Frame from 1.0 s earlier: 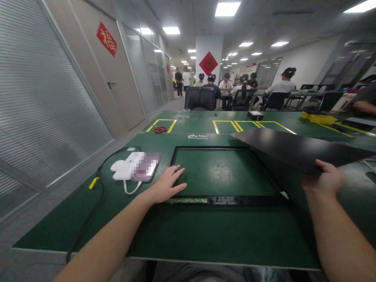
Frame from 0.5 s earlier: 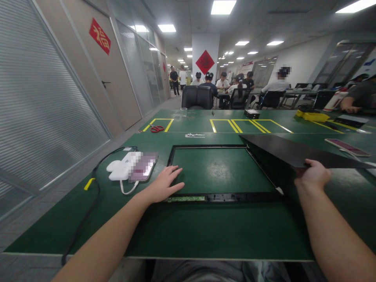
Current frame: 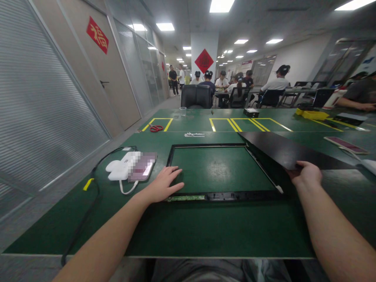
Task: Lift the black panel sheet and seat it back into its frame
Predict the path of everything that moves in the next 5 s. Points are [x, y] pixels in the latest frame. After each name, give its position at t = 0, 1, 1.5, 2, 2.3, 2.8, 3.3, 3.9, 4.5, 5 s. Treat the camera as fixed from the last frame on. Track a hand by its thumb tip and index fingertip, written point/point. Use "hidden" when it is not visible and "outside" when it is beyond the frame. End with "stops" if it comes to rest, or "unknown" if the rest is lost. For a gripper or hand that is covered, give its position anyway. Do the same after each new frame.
black panel sheet: [288, 150] [256, 151] [240, 151] [218, 161] [208, 158] [206, 159] [209, 162] [213, 163] stops
left hand: [183, 184]/[183, 171] [181, 180]/[182, 170] [167, 160]/[169, 157] [168, 164]/[166, 161] [163, 161]/[162, 157] [164, 162]/[162, 158] [168, 164]/[166, 161] [174, 167]/[173, 163] [176, 169]/[174, 164] [177, 170]/[174, 164]

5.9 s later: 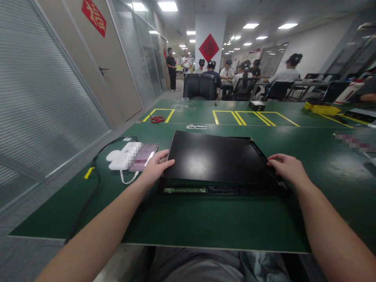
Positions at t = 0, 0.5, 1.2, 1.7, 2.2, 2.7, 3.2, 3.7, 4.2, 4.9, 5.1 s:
left hand: [177, 161]/[175, 152] [176, 168]/[174, 161] [174, 169]/[172, 163] [174, 169]/[173, 163] [174, 170]/[176, 160] [170, 165]/[172, 158] [167, 166]/[171, 154] [169, 162]/[171, 149] [170, 160]/[166, 149] [169, 157]/[172, 154] [175, 162]/[174, 154]

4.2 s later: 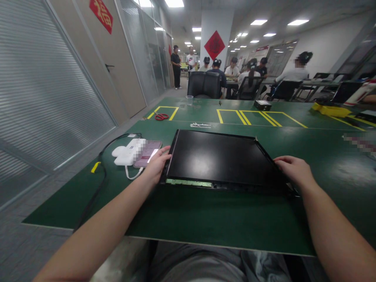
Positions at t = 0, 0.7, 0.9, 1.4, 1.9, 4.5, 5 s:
black panel sheet: [220, 157] [220, 157] [219, 157] [219, 153] [226, 145] [298, 146] [291, 141]
left hand: [174, 157]/[170, 147] [174, 154]/[176, 151] [180, 160]/[178, 151] [180, 158]/[178, 145] [174, 151]/[176, 138] [188, 175]/[188, 163] [185, 169]/[184, 156]
right hand: [277, 162]/[273, 163] [276, 162]/[273, 162] [275, 162]/[272, 162] [272, 161]/[272, 159] [289, 152]/[283, 150] [301, 157]/[310, 155] [302, 153]/[309, 149]

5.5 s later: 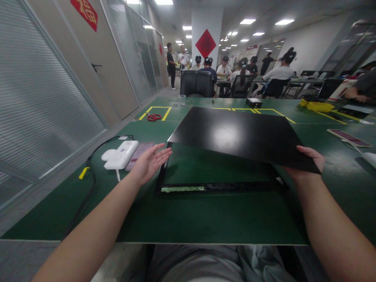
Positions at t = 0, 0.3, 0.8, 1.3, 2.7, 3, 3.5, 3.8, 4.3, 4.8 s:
black panel sheet: [242, 136] [225, 148] [204, 148] [206, 153] [211, 157] [212, 157] [212, 157] [212, 157] [214, 159] [214, 160]
left hand: [158, 146]/[165, 145] [165, 154]/[169, 143] [157, 147]/[159, 138] [165, 151]/[165, 143] [175, 155]/[169, 151] [175, 156]/[169, 151] [175, 155]/[171, 152] [171, 157]/[169, 152] [172, 161]/[170, 157] [171, 162]/[171, 158]
right hand: [294, 147]/[289, 139] [284, 150]/[283, 148] [270, 150]/[264, 145] [266, 149]/[262, 148] [260, 155]/[262, 157] [260, 155]/[261, 157] [264, 156]/[262, 158] stops

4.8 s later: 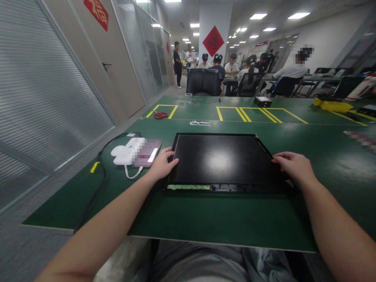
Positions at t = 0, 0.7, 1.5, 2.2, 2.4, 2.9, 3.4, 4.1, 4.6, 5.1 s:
black panel sheet: [220, 159] [220, 159] [219, 159] [219, 159] [219, 157] [221, 155] [221, 155] [220, 154] [218, 152] [222, 147]
left hand: [178, 159]/[177, 156] [174, 162]/[175, 152] [172, 163]/[176, 153] [171, 162]/[174, 159] [170, 159]/[177, 155] [175, 157]/[175, 148] [174, 156]/[168, 146] [176, 153]/[179, 148] [180, 157]/[181, 147] [180, 155]/[181, 140]

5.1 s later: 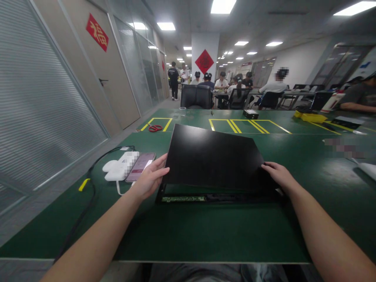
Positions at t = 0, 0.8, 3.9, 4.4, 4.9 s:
black panel sheet: [214, 159] [232, 157] [251, 150] [232, 164] [206, 162]
left hand: [173, 169]/[174, 153] [170, 162]/[170, 156] [168, 164]/[168, 160] [171, 171]/[176, 163] [157, 161]/[163, 150]
right hand: [260, 165]/[261, 165] [278, 161]/[278, 159] [292, 160]/[297, 157] [283, 162]/[283, 157] [274, 156]/[265, 157]

